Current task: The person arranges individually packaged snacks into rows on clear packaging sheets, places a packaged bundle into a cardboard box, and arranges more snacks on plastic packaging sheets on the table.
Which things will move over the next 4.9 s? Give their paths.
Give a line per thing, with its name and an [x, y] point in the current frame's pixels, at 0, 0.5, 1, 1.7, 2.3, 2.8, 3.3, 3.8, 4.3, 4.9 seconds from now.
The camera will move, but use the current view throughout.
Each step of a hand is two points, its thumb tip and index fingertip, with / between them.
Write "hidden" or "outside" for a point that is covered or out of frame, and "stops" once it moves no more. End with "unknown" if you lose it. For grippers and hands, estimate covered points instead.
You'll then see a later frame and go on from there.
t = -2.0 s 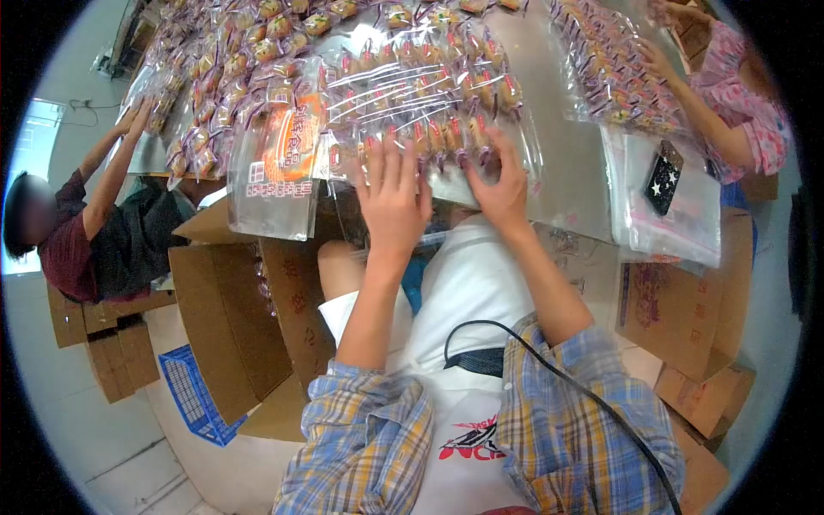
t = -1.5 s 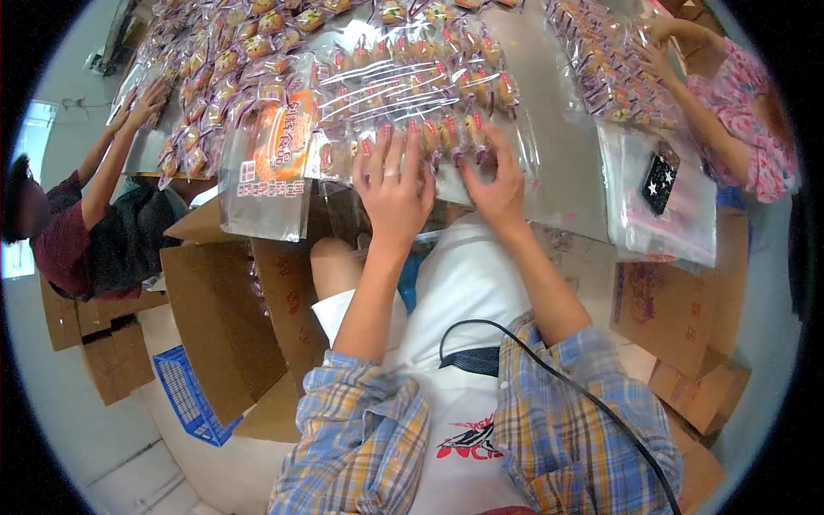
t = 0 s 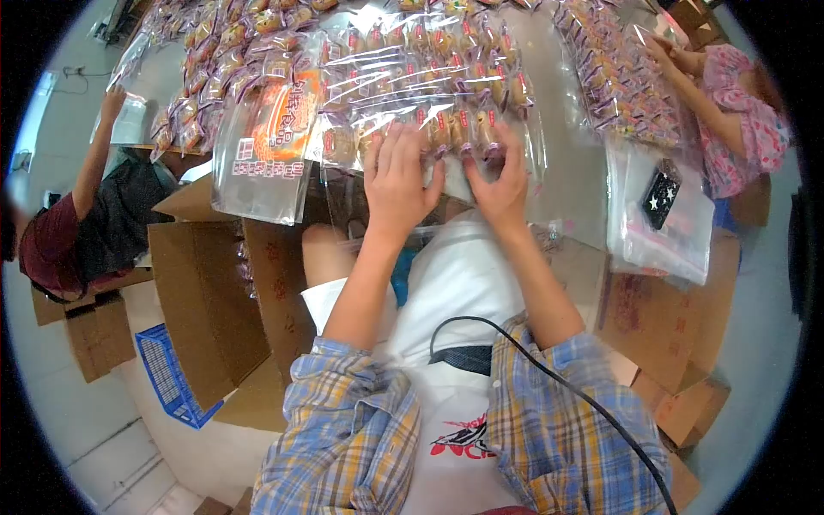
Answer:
clear plastic bag with rows of snacks: [422, 95] [425, 97] [430, 96] [418, 83] [398, 85] [408, 82] [408, 81] [415, 91] stops
handful of purple-wrapped snack cakes: hidden hidden hidden outside outside outside [586, 70] [603, 133] [562, 150] [553, 156]
left hand: [435, 161]/[418, 128] [454, 161]/[459, 132] [467, 154]/[475, 121] [479, 157]/[480, 128] [481, 160]/[482, 133] [479, 160]/[481, 130] stops
right hand: [468, 160]/[497, 124] [469, 160]/[497, 124] [483, 166]/[491, 120] outside [414, 6]/outside outside [565, 65]/[591, 49] [582, 130]/[604, 119] [606, 162]/[608, 148] [553, 176]/[578, 135]

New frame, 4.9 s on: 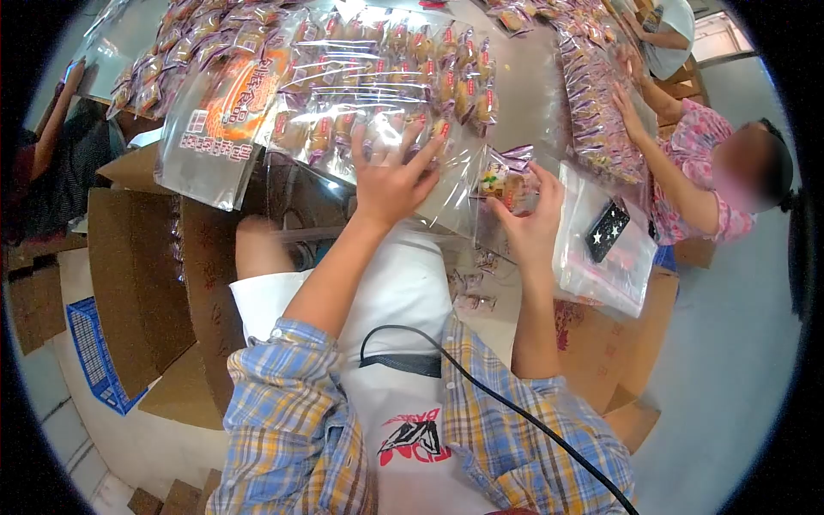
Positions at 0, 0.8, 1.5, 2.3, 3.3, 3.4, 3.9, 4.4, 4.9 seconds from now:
handful of purple-wrapped snack cakes: [507, 180] [504, 181] [530, 163] [531, 166] [530, 164] [532, 166] [558, 172] [431, 242] [459, 206]
left hand: [431, 167]/[441, 138] [430, 172]/[439, 139] [432, 167]/[440, 140] [377, 170]/[397, 135] [390, 163]/[406, 132] [399, 164]/[413, 130] [451, 178]/[470, 158] [420, 176]/[441, 156] [425, 170]/[461, 138]
right hand: [503, 199]/[537, 163] [471, 186]/[514, 169] [513, 176]/[538, 144] [504, 169]/[548, 158] [501, 169]/[553, 155] [506, 169]/[554, 159] [535, 169]/[580, 165] [468, 234]/[409, 226] [475, 189]/[443, 186]

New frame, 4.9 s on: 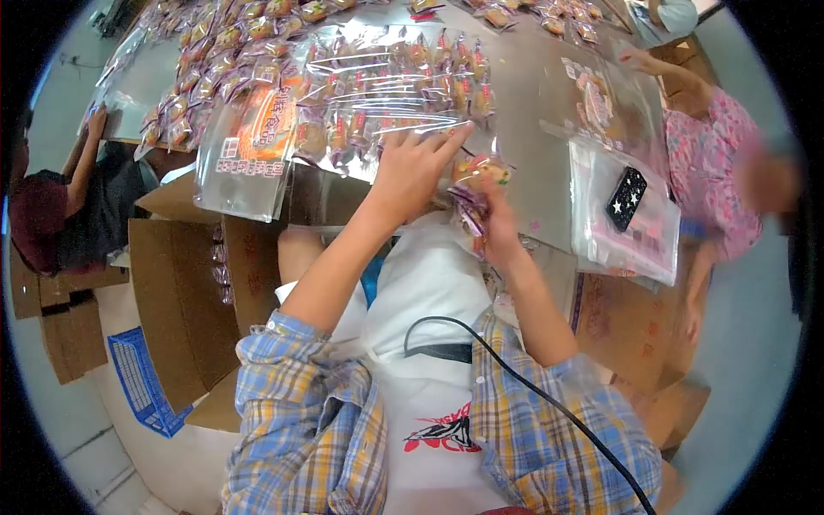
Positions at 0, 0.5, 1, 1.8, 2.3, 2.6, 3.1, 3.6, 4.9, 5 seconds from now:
handful of purple-wrapped snack cakes: [476, 191] [469, 198] [484, 203] [471, 194] [472, 185] [476, 184] [472, 189] [468, 187] [482, 150] [485, 151]
left hand: [439, 162]/[465, 127] [441, 159]/[461, 120] [438, 156]/[453, 130] [437, 171]/[458, 142] [447, 167]/[460, 142] [449, 175]/[451, 150] [450, 175]/[471, 126] [452, 174]/[477, 116] [477, 177]/[475, 135] [477, 173]/[476, 134]
right hand: [485, 170]/[458, 174] [485, 178]/[466, 178] [517, 182]/[486, 179] [463, 197]/[471, 179] [460, 210]/[470, 171] [472, 207]/[484, 176] [476, 213]/[478, 179] [481, 213]/[475, 171] [496, 177]/[500, 138] [492, 180]/[499, 141]

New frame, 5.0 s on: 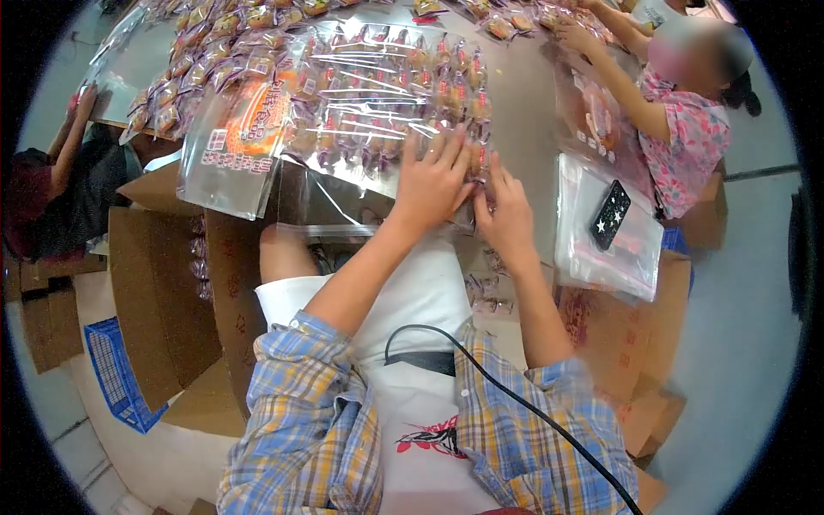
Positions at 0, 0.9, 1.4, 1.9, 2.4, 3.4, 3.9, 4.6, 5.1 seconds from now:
clear plastic bag with rows of snacks: [389, 111] [399, 114] [398, 108] [393, 107] [389, 111] [380, 107] [382, 111] [375, 105] [371, 103]
purple-wrapped snack cake: hidden [524, 186] [523, 178] [544, 188] [437, 200] [437, 178] [404, 182] [413, 183] [411, 156]
left hand: [467, 184]/[470, 145] [395, 167]/[398, 132] [384, 152]/[382, 116] [407, 156]/[389, 117] [403, 150]/[390, 113] [404, 149]/[405, 122] [396, 150]/[408, 116] [401, 153]/[402, 125] [397, 141]/[396, 117]
right hand: [482, 192]/[492, 154] [519, 179]/[529, 167] [503, 175]/[535, 150] [531, 184]/[544, 166] [420, 220]/[443, 176] [429, 188]/[421, 167] [407, 209]/[391, 183] [405, 198]/[416, 168] [402, 170]/[401, 131]

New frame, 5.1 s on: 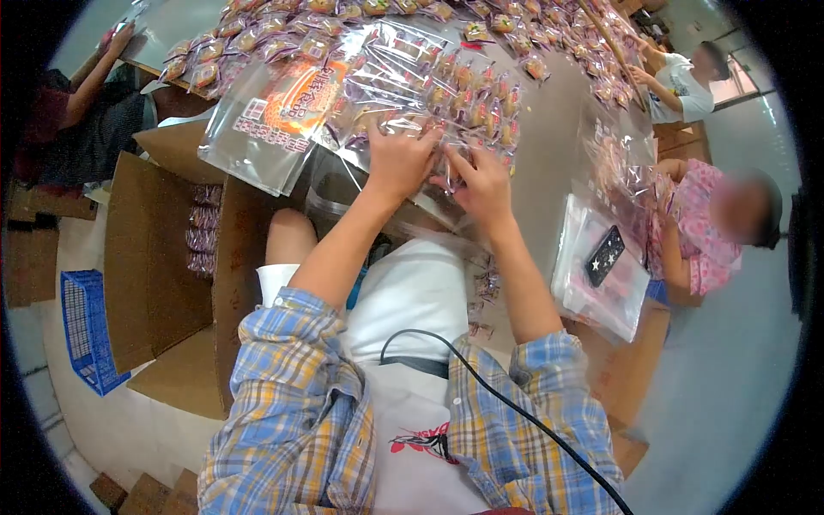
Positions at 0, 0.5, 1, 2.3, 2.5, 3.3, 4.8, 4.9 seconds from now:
clear plastic bag with rows of snacks: [421, 111] [417, 110] [420, 108] [439, 117] [438, 115] [440, 113] [432, 109] [429, 108]
left hand: [435, 151]/[440, 129] [430, 144]/[434, 125] [429, 143]/[430, 126] [447, 169]/[443, 129] [451, 174]/[454, 129] [442, 156]/[454, 126] [381, 175]/[389, 158] [371, 171]/[379, 152]
right hand: [436, 179]/[446, 142] [449, 172]/[451, 138] [439, 150]/[451, 132] [465, 203]/[470, 177] [490, 185]/[515, 161] [474, 163]/[481, 139] [414, 179]/[419, 139] [407, 170]/[412, 127]

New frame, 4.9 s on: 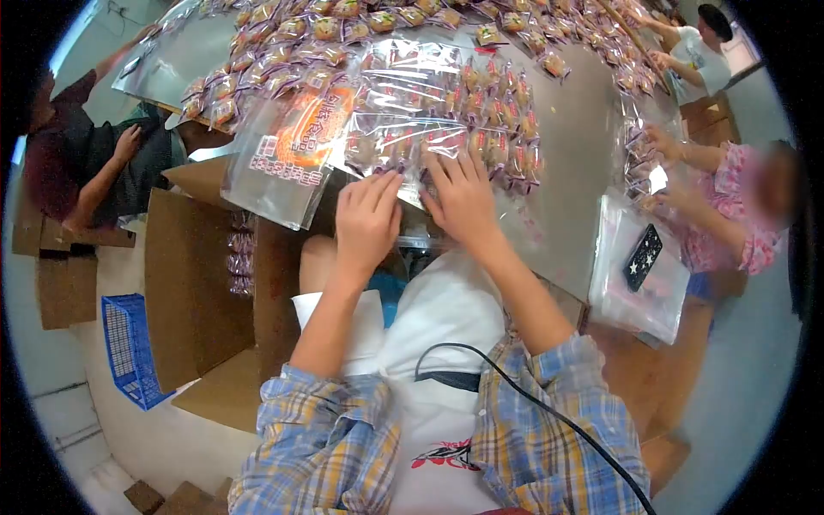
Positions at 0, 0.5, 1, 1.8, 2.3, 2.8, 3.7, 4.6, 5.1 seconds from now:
clear plastic bag with rows of snacks: [442, 126] [442, 128] [448, 123] [460, 121] [463, 121] [460, 126] [452, 132] stops
left hand: [391, 197]/[395, 178] [370, 171]/[340, 137] [365, 164]/[351, 145] [398, 182]/[380, 168] [433, 194]/[446, 168] [388, 197]/[362, 173] [378, 213]/[369, 194] [425, 229]/[416, 202] [374, 211]/[372, 214]
right hand: [429, 192]/[427, 148] [393, 168]/[388, 136] [398, 162]/[392, 135] [443, 175]/[452, 141] [444, 175]/[452, 143] [406, 189]/[414, 145] [377, 182]/[380, 151] [392, 182]/[394, 139] [372, 168]/[375, 142]

